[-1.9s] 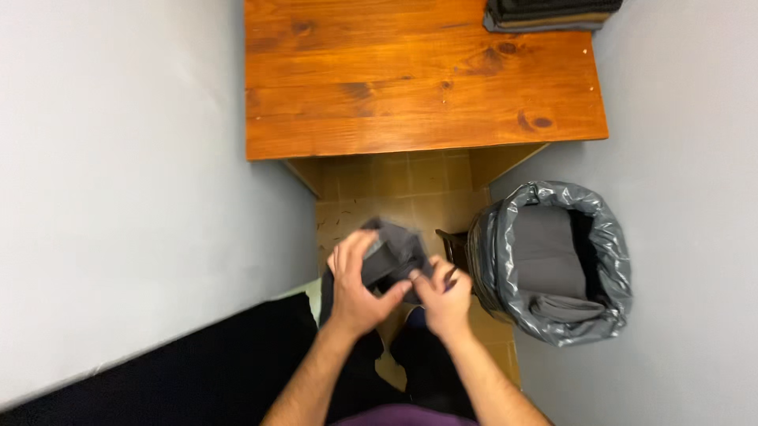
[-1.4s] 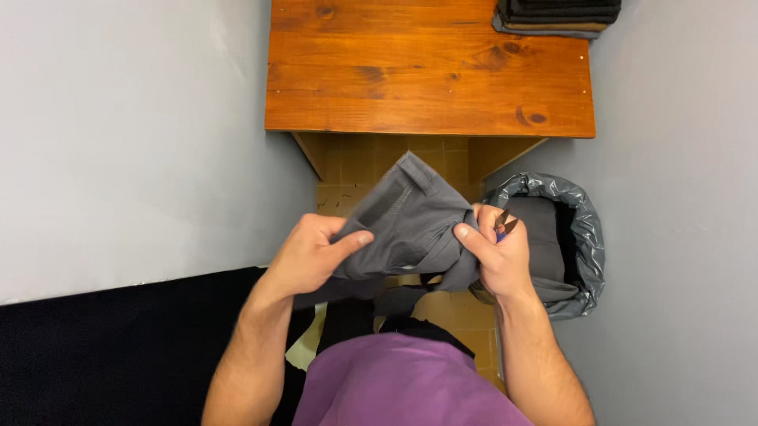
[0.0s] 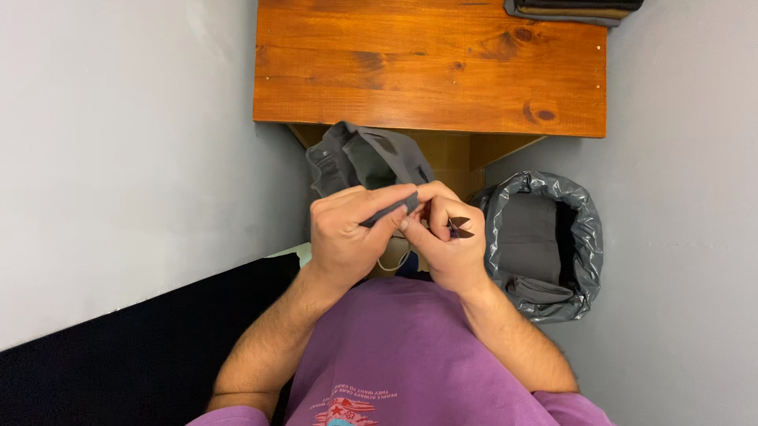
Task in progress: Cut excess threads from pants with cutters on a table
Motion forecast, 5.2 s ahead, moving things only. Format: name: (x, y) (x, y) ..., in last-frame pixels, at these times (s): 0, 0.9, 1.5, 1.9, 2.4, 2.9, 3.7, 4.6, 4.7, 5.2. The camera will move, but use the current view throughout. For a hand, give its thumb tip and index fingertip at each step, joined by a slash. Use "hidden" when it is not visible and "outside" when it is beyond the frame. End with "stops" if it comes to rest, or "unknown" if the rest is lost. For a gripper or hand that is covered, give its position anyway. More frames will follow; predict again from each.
dark gray pants: (373, 168) (399, 198) (421, 203) (401, 200) (389, 203) (406, 203) (413, 198) (423, 217) (438, 212) (443, 190)
blue-handled thread snips: (456, 227) (485, 210) (495, 225) (494, 253) (466, 250) (467, 252) (472, 251) (562, 224) (597, 219) (626, 201)
left hand: (401, 199)/(410, 189) (410, 233)/(416, 232) (440, 282)/(447, 266) (436, 237)/(437, 227) (443, 249)/(445, 241) (442, 254)/(445, 245) (451, 251)/(454, 244) (397, 238)/(393, 207) (378, 233)/(373, 219) (370, 198)/(363, 215)
right hand: (400, 213)/(443, 243) (419, 225)/(477, 232) (434, 257)/(495, 244) (483, 264)/(484, 258) (455, 252)/(462, 255) (452, 256)/(465, 258) (457, 252)/(479, 266) (479, 204)/(531, 239) (510, 190)/(565, 229) (551, 180)/(596, 211)

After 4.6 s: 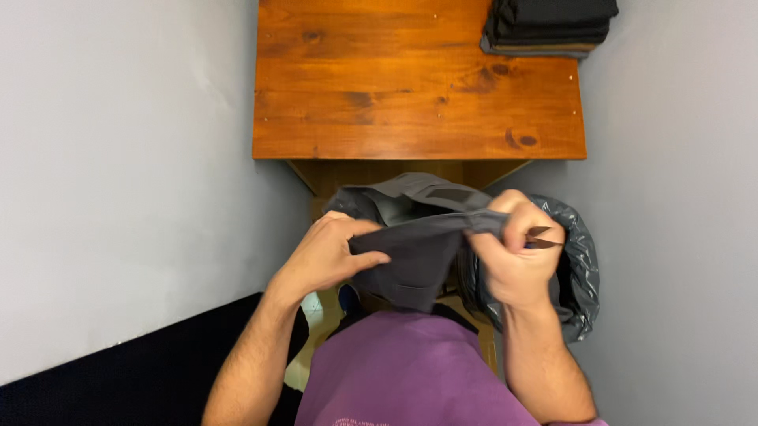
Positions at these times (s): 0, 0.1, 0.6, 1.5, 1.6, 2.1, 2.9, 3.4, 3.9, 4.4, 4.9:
dark gray pants: (409, 239) (424, 234) (427, 212) (455, 193) (434, 189) (343, 204) (393, 207) (389, 213) (357, 223) (358, 214) (364, 216)
blue-handled thread snips: (537, 239) (569, 234) (597, 215) (583, 236) (510, 253) (448, 259) (475, 226) (457, 248) (439, 244) stops
left hand: (386, 260)/(382, 231) (369, 257)/(364, 244) (359, 223)/(352, 239) (388, 214)/(391, 229) (403, 221)/(405, 238) (400, 226)/(400, 236) (400, 249)/(410, 248) (408, 239)/(413, 231) (416, 247)/(422, 240) stops
right hand: (459, 224)/(510, 255) (487, 210)/(541, 245) (527, 199)/(571, 226) (531, 199)/(556, 246) (473, 215)/(497, 261) (399, 251)/(443, 275) (413, 237)/(468, 249) (434, 252)/(447, 246) (431, 255)/(443, 255) stops

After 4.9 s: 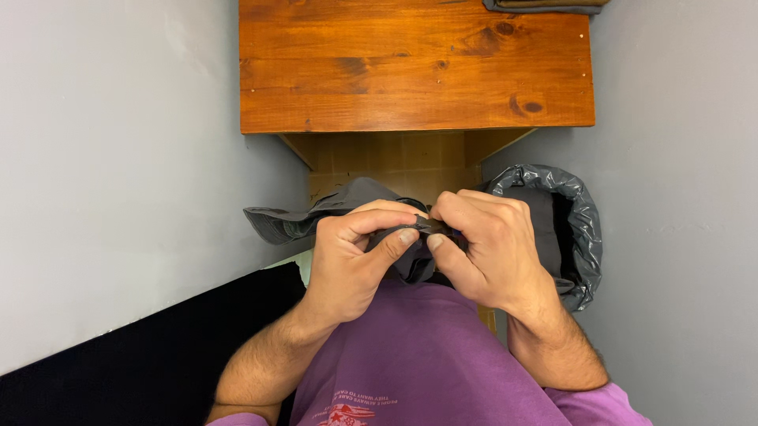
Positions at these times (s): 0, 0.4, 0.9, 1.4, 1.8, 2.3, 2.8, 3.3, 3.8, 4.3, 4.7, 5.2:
dark gray pants: (355, 199) (359, 196) (361, 195) (354, 197) (384, 199) (406, 207) (378, 189) (371, 183) (378, 183) (377, 183) (379, 181) (365, 218)
blue-handled thread snips: (438, 227) (442, 230) (441, 228) (450, 222) (445, 220) (512, 187) (480, 221) (461, 224) (441, 233) (443, 225) (454, 216) (439, 229)
left hand: (415, 228)/(422, 220) (421, 231)/(426, 222) (421, 229)/(424, 219) (421, 231)/(425, 223) (390, 218)/(414, 226) (385, 232)/(382, 227) (382, 216)/(397, 224) (391, 223)/(397, 223) (374, 212)/(400, 207) (385, 212)/(393, 206) (399, 235)/(408, 231) (412, 271)/(412, 265)
right hand: (430, 237)/(447, 240) (433, 243)/(450, 240) (431, 236)/(450, 241) (429, 235)/(438, 222) (407, 230)/(403, 220) (477, 183)/(492, 190) (461, 231)/(438, 199) (419, 222)/(412, 217) (401, 223)/(404, 214) (405, 228)/(403, 227) (411, 224)/(414, 224) (412, 245)/(422, 244)

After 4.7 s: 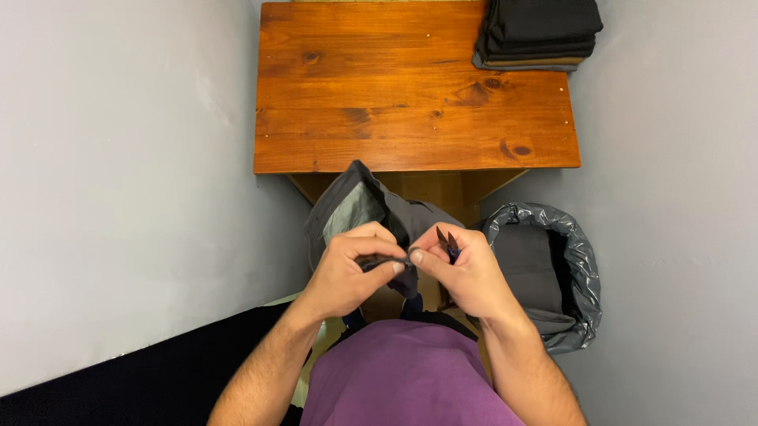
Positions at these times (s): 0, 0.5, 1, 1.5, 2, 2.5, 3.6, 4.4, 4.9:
dark gray pants: (381, 215) (368, 248) (377, 248) (376, 247) (375, 245) (361, 240) (409, 264) (415, 271) (405, 270)
blue-handled thread snips: (450, 247) (436, 258) (437, 282) (429, 284) (433, 285) (437, 275) (511, 239) (492, 239) (494, 239)
left hand: (400, 264)/(408, 260) (412, 297)/(412, 292) (404, 283)/(405, 279) (412, 284)/(411, 282) (414, 283)/(414, 283) (414, 284)/(414, 279) (393, 266)/(377, 230) (416, 255)/(409, 247) (378, 241)/(375, 225)
right hand: (410, 255)/(414, 255) (412, 274)/(422, 273) (434, 287)/(438, 286) (418, 284)/(428, 289) (417, 281)/(436, 291) (403, 303)/(401, 258) (459, 254)/(466, 241) (446, 260)/(448, 244) (446, 260)/(449, 245)

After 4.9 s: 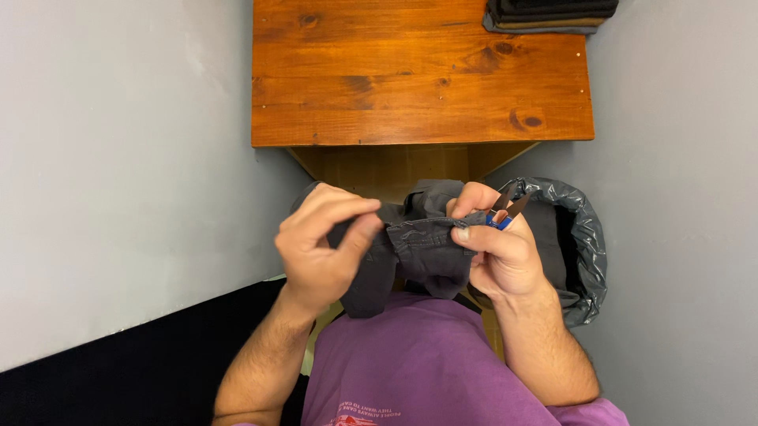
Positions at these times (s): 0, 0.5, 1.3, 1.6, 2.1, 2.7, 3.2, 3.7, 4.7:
dark gray pants: (409, 246) (392, 246) (395, 216) (387, 217) (396, 223) (384, 243) (323, 240) (305, 217) (304, 230)
blue-handled thread snips: (505, 214) (496, 216) (510, 214) (506, 214) (459, 246) (431, 291) (522, 170) (552, 97) (562, 95)
left hand: (381, 216)/(378, 198) (324, 198)/(333, 189) (404, 268)/(411, 240) (400, 244)/(400, 247) (372, 218)/(396, 231) (372, 228)/(376, 231) (321, 244)/(326, 225) (268, 231)/(268, 219) (280, 263)/(267, 252)
right hand: (452, 236)/(456, 221) (446, 240)/(451, 223) (469, 194)/(470, 193) (478, 191)/(479, 177) (422, 251)/(429, 250) (406, 292)/(413, 287) (512, 175)/(517, 174) (541, 109)/(557, 98) (389, 217)/(388, 219)

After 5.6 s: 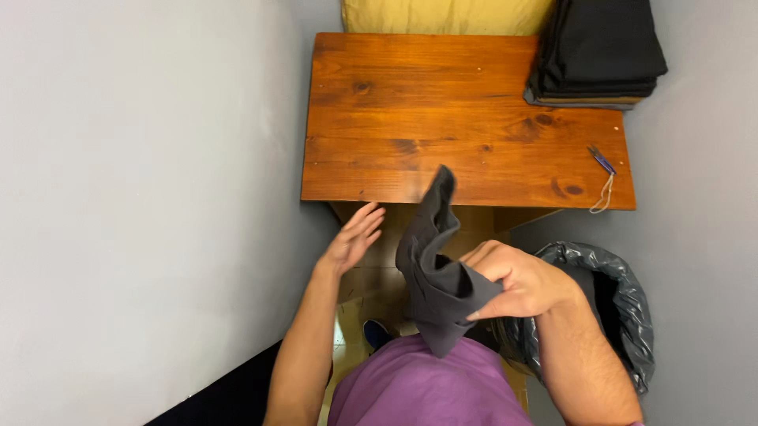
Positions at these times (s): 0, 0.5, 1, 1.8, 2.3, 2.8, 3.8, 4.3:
dark gray pants: (438, 272) (485, 283) (452, 163) (421, 110) (429, 128) stops
blue-handled thread snips: (602, 160) (602, 160) (602, 160) (602, 160) (602, 160) (602, 160) (594, 154) (563, 144)
left hand: (369, 220)/(374, 201) (406, 231)/(407, 228) (321, 118)/(311, 144) (399, 138)/(380, 117) (385, 167)/(373, 136) (429, 154)/(427, 152) (422, 149)/(422, 144) (423, 147)/(420, 148)
right hand: (459, 321)/(484, 317) (567, 294)/(584, 296) (594, 147)/(618, 170) (442, 149)/(456, 121) (461, 175)/(476, 142) (459, 173)/(477, 140) (587, 171)/(603, 149) (567, 156)/(565, 148)

